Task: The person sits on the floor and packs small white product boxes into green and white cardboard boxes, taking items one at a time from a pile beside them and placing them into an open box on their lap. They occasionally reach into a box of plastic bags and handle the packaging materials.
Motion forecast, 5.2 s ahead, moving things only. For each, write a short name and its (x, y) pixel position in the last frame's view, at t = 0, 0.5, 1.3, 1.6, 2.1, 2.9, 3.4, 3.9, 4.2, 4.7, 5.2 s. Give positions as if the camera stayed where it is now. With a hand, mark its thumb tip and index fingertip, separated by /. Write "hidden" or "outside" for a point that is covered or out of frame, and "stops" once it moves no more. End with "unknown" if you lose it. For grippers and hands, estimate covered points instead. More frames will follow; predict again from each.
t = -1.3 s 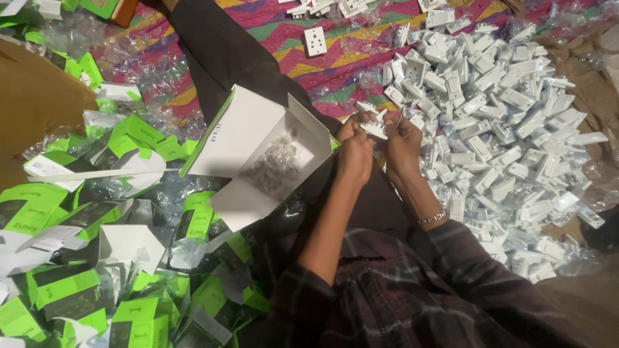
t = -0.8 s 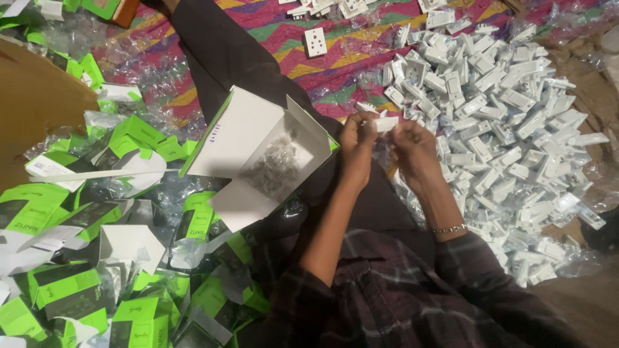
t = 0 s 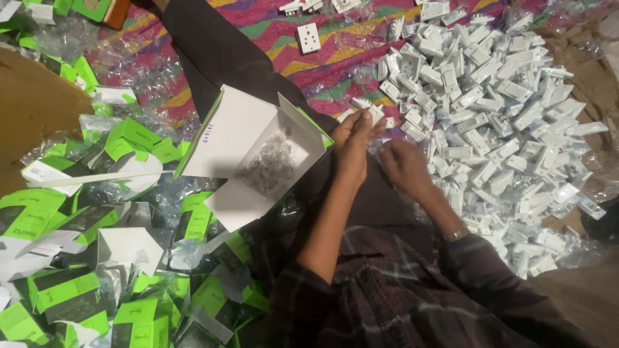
left hand: (367, 115)/(373, 111) (367, 117)/(375, 110) (364, 117)/(365, 105) (366, 114)/(372, 107) (378, 114)/(376, 101) (366, 111)/(370, 105) (385, 114)/(381, 106) (360, 112)/(361, 98) (362, 112)/(364, 98) (373, 116)/(383, 109) (363, 113)/(379, 107)
right hand: (383, 153)/(388, 156) (395, 133)/(396, 123) (390, 123)/(390, 114) (381, 134)/(383, 120) (507, 114)/(512, 113) (394, 168)/(393, 160) (378, 147)/(380, 128) (408, 104)/(418, 90) (388, 154)/(388, 136) (386, 137)/(381, 142) (383, 138)/(381, 128)

